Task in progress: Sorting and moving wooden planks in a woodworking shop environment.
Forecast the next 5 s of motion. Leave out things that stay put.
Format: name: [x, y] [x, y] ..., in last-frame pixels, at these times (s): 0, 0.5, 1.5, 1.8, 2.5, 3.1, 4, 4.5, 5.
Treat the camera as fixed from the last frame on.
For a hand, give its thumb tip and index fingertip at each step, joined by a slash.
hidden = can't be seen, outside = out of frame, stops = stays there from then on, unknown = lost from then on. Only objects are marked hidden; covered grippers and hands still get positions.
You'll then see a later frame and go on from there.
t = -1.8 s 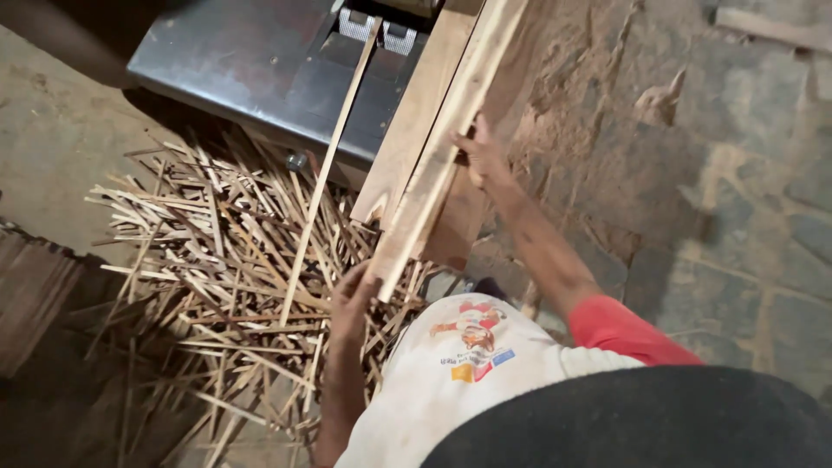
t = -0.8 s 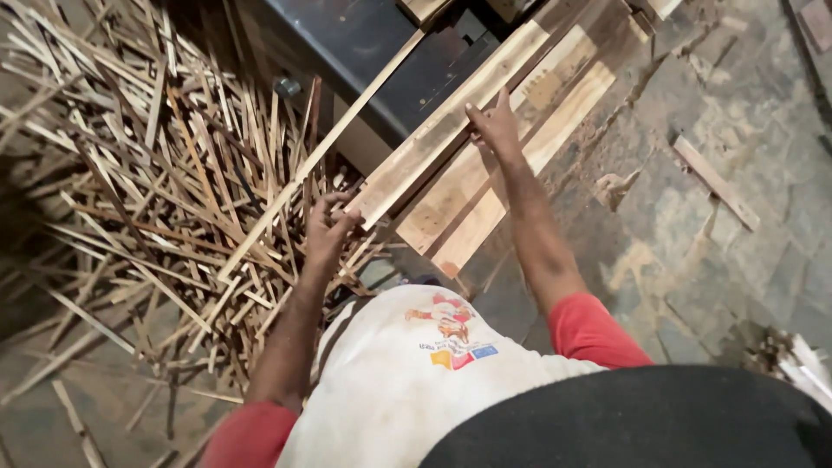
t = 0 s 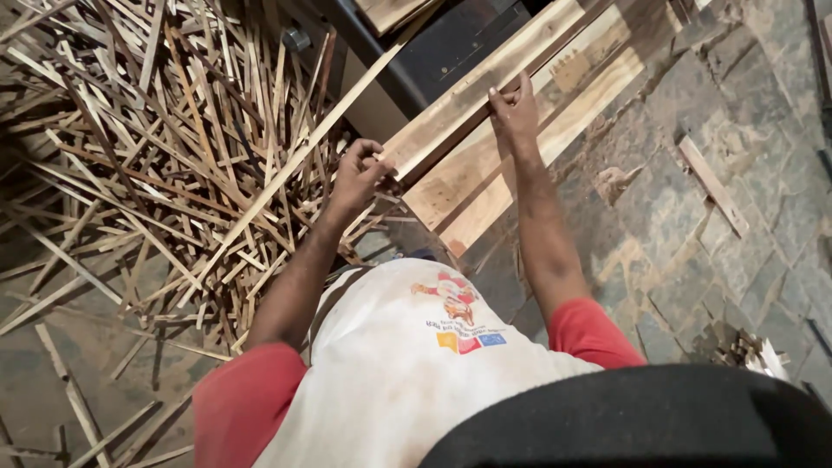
plank with dark speckles: [394, 10] [394, 10] [358, 29] [326, 68] [357, 137] [638, 193] [616, 166] [622, 172] [585, 163]
left hand: [391, 162]/[383, 151] [357, 114]/[347, 121] [272, 133]/[220, 79] [247, 198]/[205, 174] [294, 325]/[247, 308] [435, 267]/[437, 243] [463, 258]/[469, 247] [462, 246]/[461, 263] [462, 226]/[460, 231]
right hand: [491, 90]/[524, 68] [502, 97]/[535, 76] [453, 195]/[464, 154] [392, 203]/[384, 167] [315, 171]/[336, 151] [600, 140]/[628, 131] [576, 135]/[595, 135] [580, 147]/[609, 144] [579, 148]/[597, 150]

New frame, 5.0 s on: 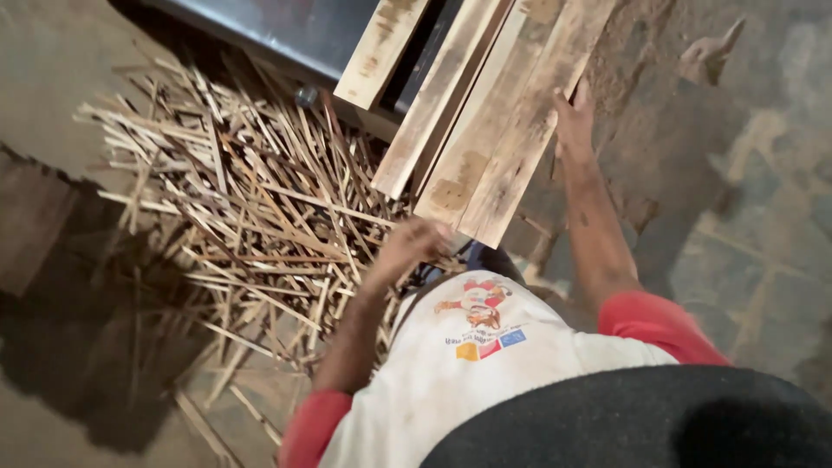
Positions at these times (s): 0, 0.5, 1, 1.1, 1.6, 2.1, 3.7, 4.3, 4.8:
plank with dark speckles: [543, 110] [517, 106] stops
pale plank with brown center stain: [383, 45] [367, 47] [349, 92] [345, 104] [305, 188] [315, 161] hidden outside outside
left hand: [443, 229]/[447, 233] [357, 118]/[304, 84] [342, 188]/[301, 148] [337, 203]/[298, 168] [310, 326]/[296, 297] [350, 350]/[308, 308] [488, 180]/[482, 167] [459, 219]/[458, 198] [451, 198]/[438, 174]
right hand: [556, 87]/[583, 75] [566, 156]/[578, 138] [544, 167]/[554, 139] [518, 172]/[525, 140] [399, 253]/[387, 228] [327, 296]/[329, 247] unknown

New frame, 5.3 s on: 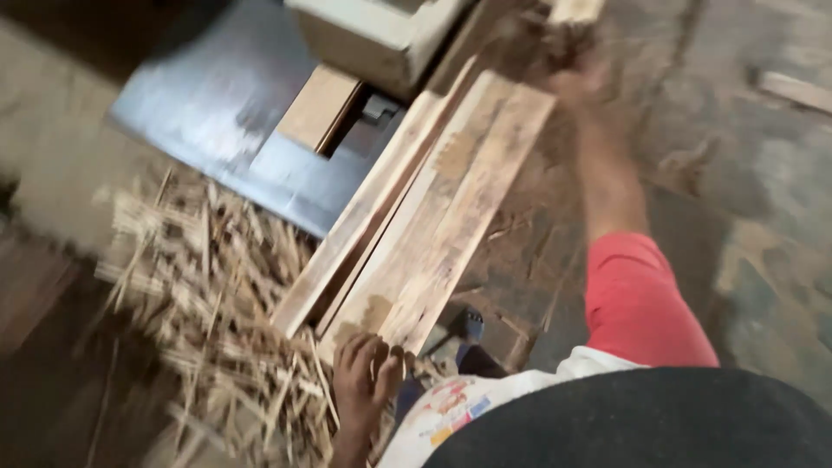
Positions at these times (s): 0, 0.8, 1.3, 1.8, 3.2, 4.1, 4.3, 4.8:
wide tan plank with knot: [320, 109] [320, 109] [251, 227] [243, 248] [303, 361] [403, 275] [408, 270] [403, 280]
left hand: [388, 357]/[377, 339] [322, 341]/[313, 326] [292, 251]/[246, 211] [268, 247]/[226, 231] [272, 463]/outside [355, 368]/[351, 350] [356, 363]/[351, 345] [360, 366]/[358, 350]
right hand: [596, 29]/[584, 28] [649, 77]/[670, 55] [604, 272]/[615, 260] [581, 288]/[591, 274] [357, 329]/[362, 341] [479, 200]/[471, 193] [484, 199]/[479, 197] [482, 202]/[500, 225]

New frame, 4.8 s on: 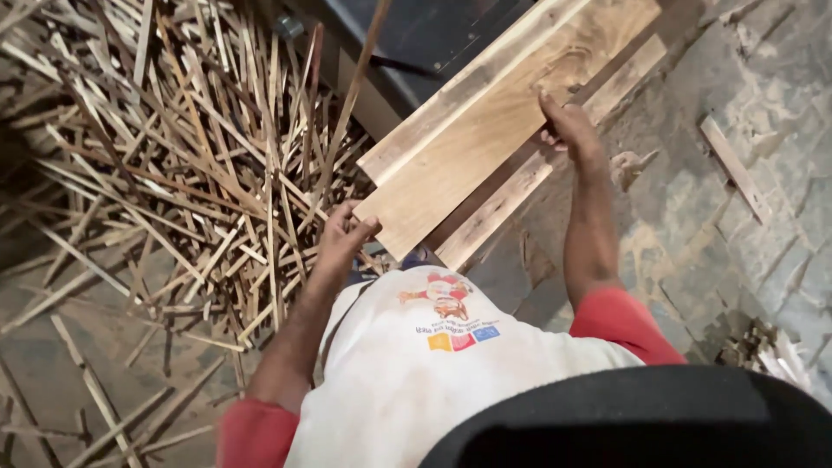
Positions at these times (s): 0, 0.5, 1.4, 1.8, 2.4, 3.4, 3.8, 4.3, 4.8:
wide tan plank with knot: [507, 127] [493, 134] [502, 76] stops
cream plank with pale streak: hidden hidden [337, 18] outside outside [228, 78] [433, 101] [551, 126] [525, 137]
left hand: [377, 220]/[371, 206] [388, 213]/[389, 229] [361, 79]/[344, 81] [310, 43]/outside [248, 117]/[218, 21] [250, 337]/[177, 298] [306, 253]/[302, 237] [444, 199]/[438, 211] [414, 215]/[414, 223]
right hand: [543, 93]/[542, 126] [540, 94]/[551, 129] [543, 125]/[550, 129] [533, 177]/[540, 169] [433, 201]/[430, 183] [215, 199]/[226, 177] [447, 105]/[482, 74] [568, 104]/[590, 91] [544, 113]/[572, 99]

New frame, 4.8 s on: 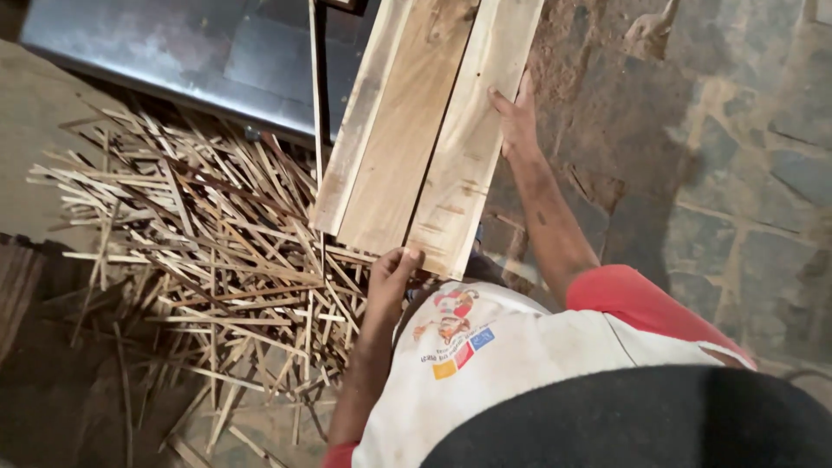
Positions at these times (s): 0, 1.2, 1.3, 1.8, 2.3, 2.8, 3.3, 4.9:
cream plank with pale streak: [477, 127] [489, 97] [488, 92] stops
pale plank with brown center stain: hidden [300, 87] [309, 74] [319, 76] [294, 124] [284, 165] [281, 132] hidden
left hand: [416, 251]/[423, 255] [307, 131]/[310, 132] [327, 111]/[309, 100] [328, 155]/[272, 118] [294, 229]/[252, 202] [288, 337]/[250, 312] [345, 360]/[297, 330] [406, 194]/[375, 166]
right hand: [490, 88]/[512, 58] [495, 125]/[495, 102] [494, 136]/[494, 114] [532, 159]/[539, 144] [532, 161]/[558, 136] [350, 282]/[342, 249] [306, 302]/[306, 237] outside

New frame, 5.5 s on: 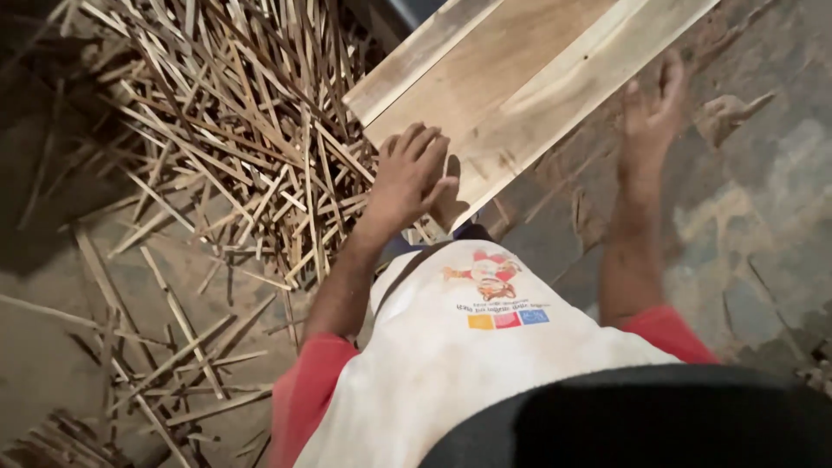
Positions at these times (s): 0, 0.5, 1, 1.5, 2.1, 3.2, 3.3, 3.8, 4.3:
narrow pale slat with tan streak: outside outside outside [366, 8] [520, 86] [589, 103] [588, 103] [595, 103] [611, 98]
left hand: [452, 183]/[442, 140] [359, 35]/[344, 13] [324, 44]/[295, 8] [286, 172]/[258, 137] [426, 234]/[414, 188] [530, 223]/[530, 202] [528, 211]/[526, 200] [553, 233]/[576, 188] [533, 180]/[531, 148]
right hand: [622, 88]/[658, 58] [593, 169]/[616, 153] [587, 208]/[609, 193] [587, 178]/[618, 158] [549, 118]/[587, 106] [606, 121]/[671, 122] [606, 128]/[663, 120] [611, 127]/[664, 110] [641, 114]/[662, 104]

